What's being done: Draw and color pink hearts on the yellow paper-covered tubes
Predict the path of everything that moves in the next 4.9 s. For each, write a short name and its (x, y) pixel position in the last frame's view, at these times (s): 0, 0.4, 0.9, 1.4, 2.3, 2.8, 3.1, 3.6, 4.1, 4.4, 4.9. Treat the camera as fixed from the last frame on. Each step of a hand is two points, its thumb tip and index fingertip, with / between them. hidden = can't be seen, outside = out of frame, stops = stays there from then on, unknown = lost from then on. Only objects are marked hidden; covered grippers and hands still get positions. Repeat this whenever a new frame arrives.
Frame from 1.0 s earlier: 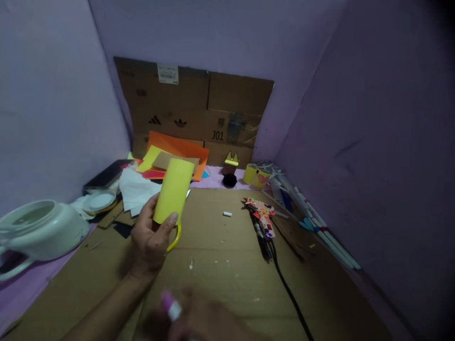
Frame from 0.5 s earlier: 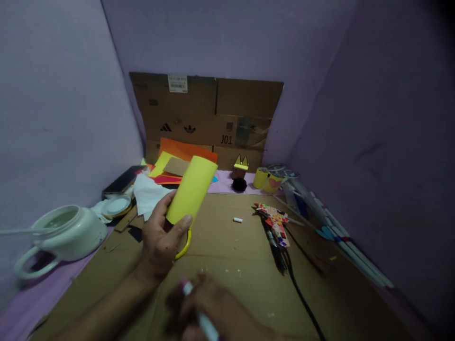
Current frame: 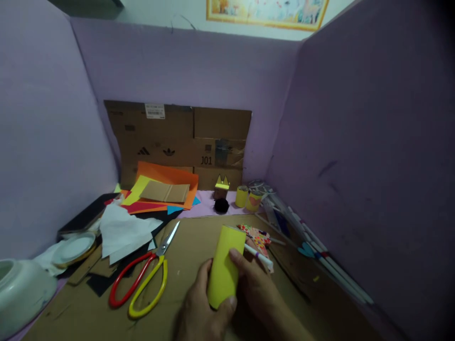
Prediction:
yellow paper-covered tube: (226, 267) (224, 277) (226, 291) (225, 300) (222, 298) (222, 298) (221, 299) (220, 297) (223, 299) (221, 296) (222, 291)
white marker with pink tip: (252, 252) (250, 260) (249, 261) (248, 265) (245, 257) (244, 261) (242, 263) (273, 256) (250, 261) (272, 251) (281, 258)
left hand: (232, 298)/(217, 260) (223, 302)/(215, 262) (233, 298)/(226, 272) (234, 300)/(230, 281) (230, 296)/(230, 282) (228, 297)/(233, 280) (234, 303)/(231, 286) (235, 298)/(229, 285) (234, 302)/(231, 280) (232, 298)/(227, 285) (231, 295)/(230, 282)
right hand: (231, 251)/(231, 234) (228, 268)/(230, 246) (227, 271)/(226, 249) (225, 275)/(226, 256) (228, 256)/(228, 245) (221, 269)/(221, 255) (219, 272)/(221, 255) (263, 239)/(248, 235) (227, 264)/(231, 242) (252, 237)/(248, 230) (261, 246)/(251, 255)

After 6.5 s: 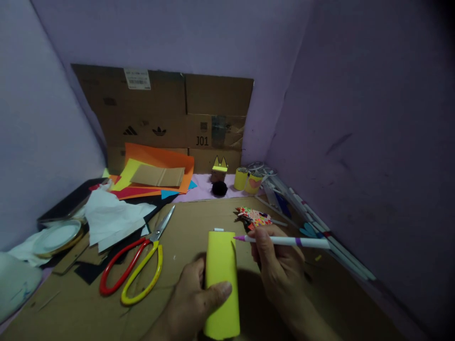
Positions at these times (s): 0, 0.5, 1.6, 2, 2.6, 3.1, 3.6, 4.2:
yellow paper-covered tube: (222, 282) (222, 282) (222, 281) (223, 282) (222, 282) (221, 282) (216, 275) (218, 276)
white marker with pink tip: (282, 241) (280, 241) (279, 242) (274, 245) (278, 237) (284, 241) (276, 247) (273, 247)
left hand: (235, 283)/(229, 265) (235, 283)/(229, 264) (233, 285)/(229, 267) (234, 287)/(230, 267) (233, 285)/(228, 269) (233, 286)/(229, 269) (226, 271)/(224, 258) (228, 274)/(225, 258)
right hand: (256, 231)/(249, 244) (255, 232)/(250, 246) (252, 233)/(247, 245) (249, 236)/(241, 246) (254, 229)/(248, 245) (260, 229)/(251, 241) (250, 238)/(244, 253) (249, 237)/(242, 255)

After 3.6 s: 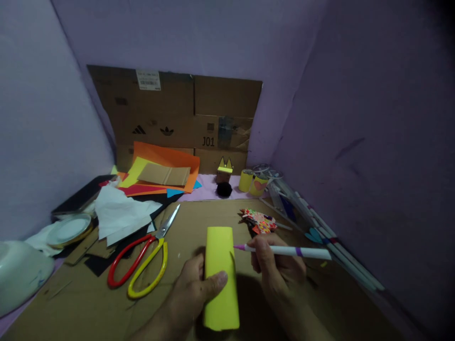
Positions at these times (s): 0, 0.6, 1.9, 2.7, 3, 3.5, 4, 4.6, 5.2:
yellow paper-covered tube: (220, 275) (222, 276) (222, 276) (222, 277) (223, 278) (216, 268) (229, 266) (221, 266) (215, 260)
white marker with pink tip: (282, 250) (280, 250) (272, 252) (275, 244) (277, 246) (254, 243) (263, 240) (254, 242) (286, 242)
left hand: (231, 272)/(229, 259) (233, 274)/(229, 259) (236, 278)/(230, 262) (236, 279)/(230, 265) (237, 282)/(231, 266) (225, 264)/(225, 255) (243, 297)/(236, 265) (239, 286)/(230, 282) (231, 272)/(225, 277)
right hand: (256, 240)/(250, 255) (255, 240)/(247, 257) (246, 245)/(238, 254) (253, 236)/(248, 253) (252, 238)/(246, 253) (235, 242)/(237, 228) (243, 238)/(241, 223) (228, 255)/(230, 237) (265, 229)/(249, 231)

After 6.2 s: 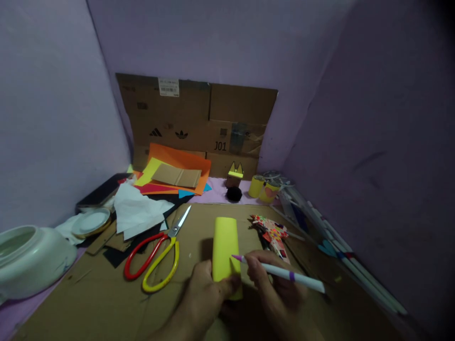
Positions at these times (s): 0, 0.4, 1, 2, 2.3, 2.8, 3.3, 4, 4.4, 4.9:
yellow paper-covered tube: (226, 257) (226, 257) (226, 258) (229, 260) (228, 260) (237, 266) (244, 297) (231, 278) stops
white marker with pink tip: (277, 271) (276, 272) (271, 273) (280, 266) (278, 268) (269, 249) (269, 245) (298, 245) (300, 267) (300, 263)
left hand: (247, 274)/(238, 271) (249, 274)/(240, 274) (248, 277)/(240, 275) (248, 284)/(241, 278) (247, 284)/(241, 279) (244, 298)/(237, 276) (258, 312)/(254, 294) (248, 286)/(240, 279) (248, 282)/(242, 276) (251, 287)/(243, 279)
right hand: (250, 263)/(244, 264) (249, 262)/(244, 266) (244, 264)/(236, 265) (252, 256)/(246, 261) (251, 258)/(245, 264) (251, 246)/(253, 230) (255, 256)/(246, 231) (276, 234)/(271, 220) (268, 249)/(257, 248) (267, 248)/(260, 252)

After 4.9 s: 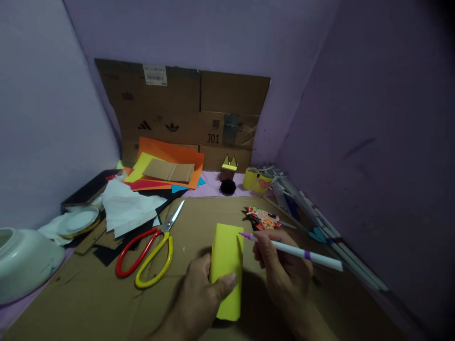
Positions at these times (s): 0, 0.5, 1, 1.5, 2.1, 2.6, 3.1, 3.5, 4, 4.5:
yellow paper-covered tube: (227, 270) (227, 270) (229, 271) (227, 270) (227, 271) (226, 270) (228, 267) (223, 258) stops
white marker with pink tip: (290, 249) (289, 249) (285, 250) (279, 254) (289, 244) (296, 248) (261, 241) (296, 231) (284, 250) (278, 252)
right hand: (259, 236)/(252, 241) (259, 236)/(253, 242) (255, 237)/(248, 239) (248, 242)/(241, 243) (260, 232)/(254, 240) (267, 230)/(259, 232) (236, 254)/(237, 230) (277, 219)/(264, 215) (256, 240)/(248, 243) (251, 245)/(243, 245)

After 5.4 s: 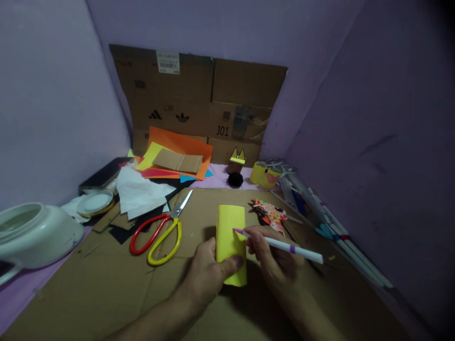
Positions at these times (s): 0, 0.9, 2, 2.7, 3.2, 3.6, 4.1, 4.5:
yellow paper-covered tube: (232, 244) (231, 244) (233, 240) (225, 232) stops
white marker with pink tip: (278, 244) (288, 237) (267, 232) (280, 242) (278, 242) (277, 243) (275, 244) (269, 247)
left hand: (246, 258)/(241, 245) (248, 260)/(242, 247) (251, 266)/(239, 246) (243, 251)/(233, 242) stops
right hand: (252, 237)/(241, 234) (262, 228)/(255, 233) (243, 233)/(243, 210) (253, 233)/(244, 239) (253, 234)/(244, 240) (251, 234)/(243, 237) (249, 237)/(241, 235) (243, 240)/(234, 239)

